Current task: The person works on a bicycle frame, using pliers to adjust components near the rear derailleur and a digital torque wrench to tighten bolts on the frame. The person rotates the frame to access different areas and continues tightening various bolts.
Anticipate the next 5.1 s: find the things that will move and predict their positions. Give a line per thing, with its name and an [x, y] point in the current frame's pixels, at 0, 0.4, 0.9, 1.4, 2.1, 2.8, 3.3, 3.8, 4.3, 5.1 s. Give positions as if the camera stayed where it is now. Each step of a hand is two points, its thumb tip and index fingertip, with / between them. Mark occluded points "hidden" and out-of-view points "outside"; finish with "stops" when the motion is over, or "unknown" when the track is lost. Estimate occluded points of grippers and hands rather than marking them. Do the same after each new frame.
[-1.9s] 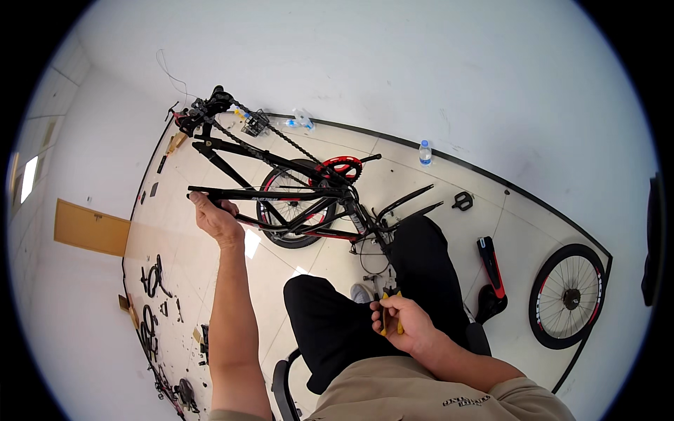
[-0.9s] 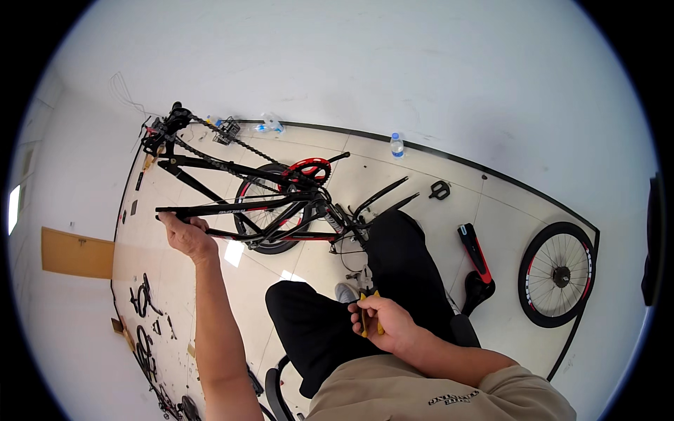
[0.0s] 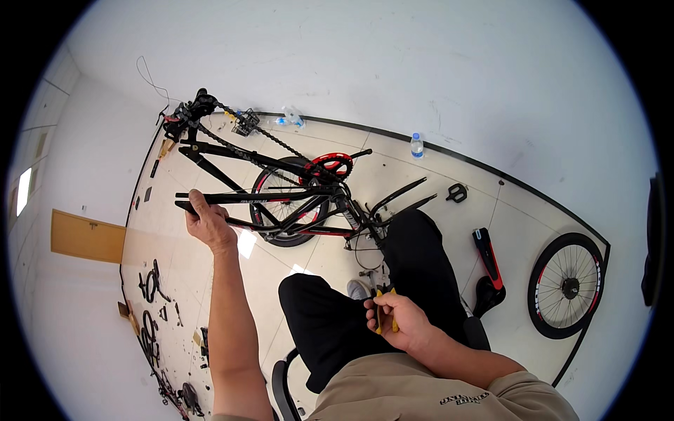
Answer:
yellow-handled pliers: [384, 305] [384, 306] [385, 305] [385, 306] [385, 306] [385, 305] [387, 304] [388, 300] [390, 301] [398, 286]
left hand: [192, 190]/[203, 204] [192, 191]/[204, 203] [192, 190]/[204, 204] [192, 190]/[204, 204] [192, 190]/[205, 204] [192, 191]/[205, 202] [206, 189]/[212, 200] [210, 188]/[212, 201] [206, 180]/[208, 188] [203, 174]/[205, 181]

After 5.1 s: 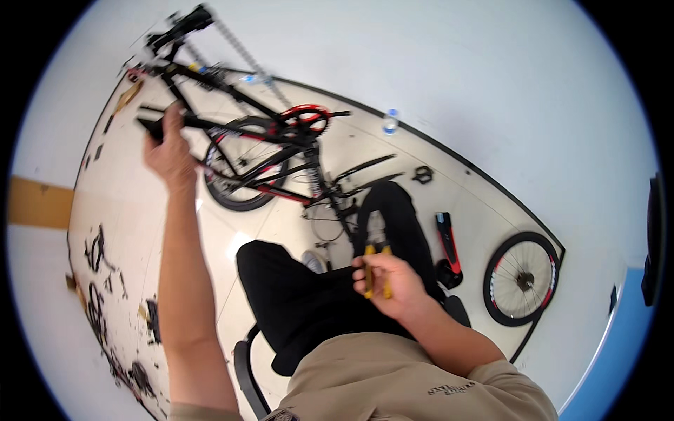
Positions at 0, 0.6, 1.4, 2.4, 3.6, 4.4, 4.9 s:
black and red bicycle frame: [258, 139] [235, 153] [250, 141] [235, 160] [237, 142] [258, 144] [239, 157]
yellow-handled pliers: [377, 256] [383, 252] [383, 252] [395, 236] [422, 230] [411, 241] [410, 224]
left hand: [171, 106]/[171, 116] [162, 117]/[161, 132] [186, 102]/[193, 114] [201, 98]/[210, 110] [209, 87]/[218, 96] [147, 128]/[153, 153] unknown
right hand: [368, 257]/[363, 259] [387, 246]/[395, 257] [378, 249]/[378, 252] [405, 225]/[415, 239] [424, 221]/[433, 235] [406, 252]/[412, 256] [422, 196]/[430, 187]

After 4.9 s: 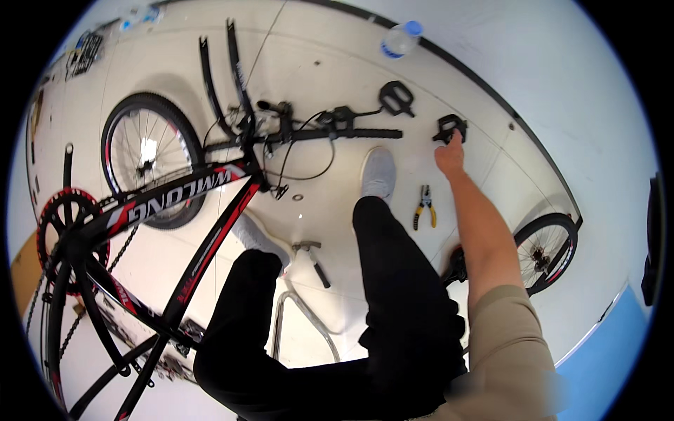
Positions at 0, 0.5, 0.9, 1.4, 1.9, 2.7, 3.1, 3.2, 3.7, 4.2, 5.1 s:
black and red bicycle frame: [117, 285] [115, 279] [112, 351] [115, 404] [127, 391] outside outside outside outside outside outside
black bicycle pedal: [451, 128] [430, 171] [439, 238] hidden hidden outside outside outside outside outside outside
right hand: [440, 145]/[452, 130] [429, 174]/[439, 165] [435, 192]/[433, 161] outside outside outside [353, 415]/[345, 405] [351, 412]/[343, 400] [350, 410]/[348, 396] [361, 417]/[359, 409] unknown

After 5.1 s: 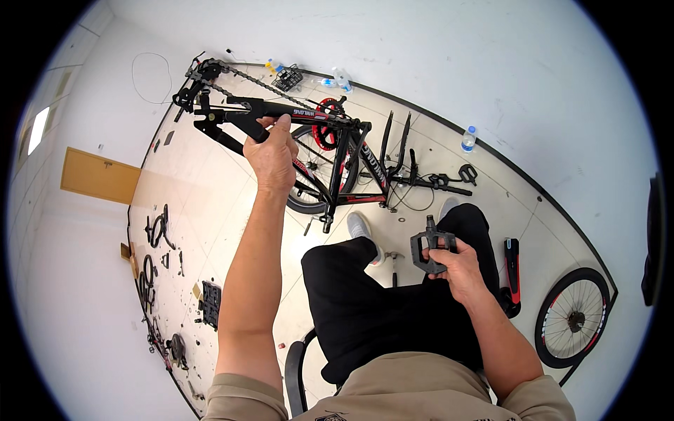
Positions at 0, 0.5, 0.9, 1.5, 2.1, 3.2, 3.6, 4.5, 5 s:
black and red bicycle frame: [324, 153] [323, 149] [319, 136] [310, 145] [316, 138] [322, 131] [321, 131] [316, 135] [314, 133]
black bicycle pedal: [432, 254] [430, 257] [430, 256] [418, 252] [413, 253] [408, 256] [422, 182] [406, 154] [404, 148]
left hand: [286, 116]/[280, 120] [294, 108]/[287, 111] [325, 141]/[321, 135] [331, 170]/[334, 164] [351, 167]/[352, 164] [359, 146]/[359, 144] [368, 150]/[370, 154] [365, 162]/[366, 154] [368, 160]/[370, 153]

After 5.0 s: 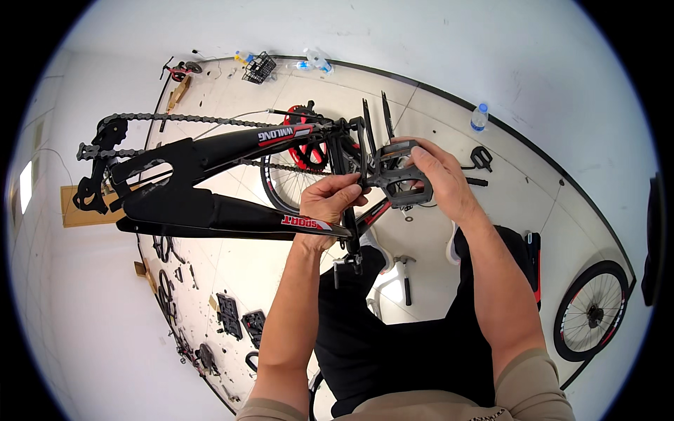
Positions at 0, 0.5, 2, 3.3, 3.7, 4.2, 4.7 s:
right hand: [417, 149]/[397, 141] [423, 170]/[408, 137] [418, 159]/[409, 135] [417, 151]/[406, 169] [426, 149]/[406, 141] [413, 156]/[410, 169] [417, 163]/[407, 142]

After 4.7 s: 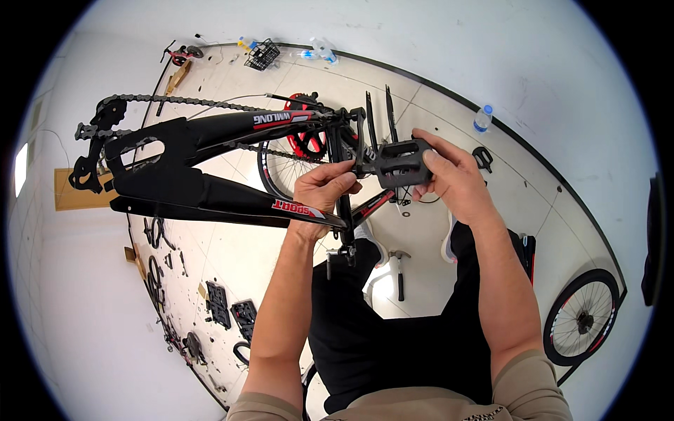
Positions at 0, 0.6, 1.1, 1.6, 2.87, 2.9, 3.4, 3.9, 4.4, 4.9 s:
black and red bicycle frame: [274, 149] [272, 151] [273, 150] [269, 153] [293, 138] stops
right hand: [426, 156]/[415, 135] [421, 152]/[414, 164] [431, 151]/[414, 135] [416, 157]/[416, 157] [417, 148]/[415, 158] [417, 146]/[414, 155] [423, 143]/[409, 136] [417, 158]/[416, 141] [419, 156]/[417, 124] [421, 169]/[415, 137]

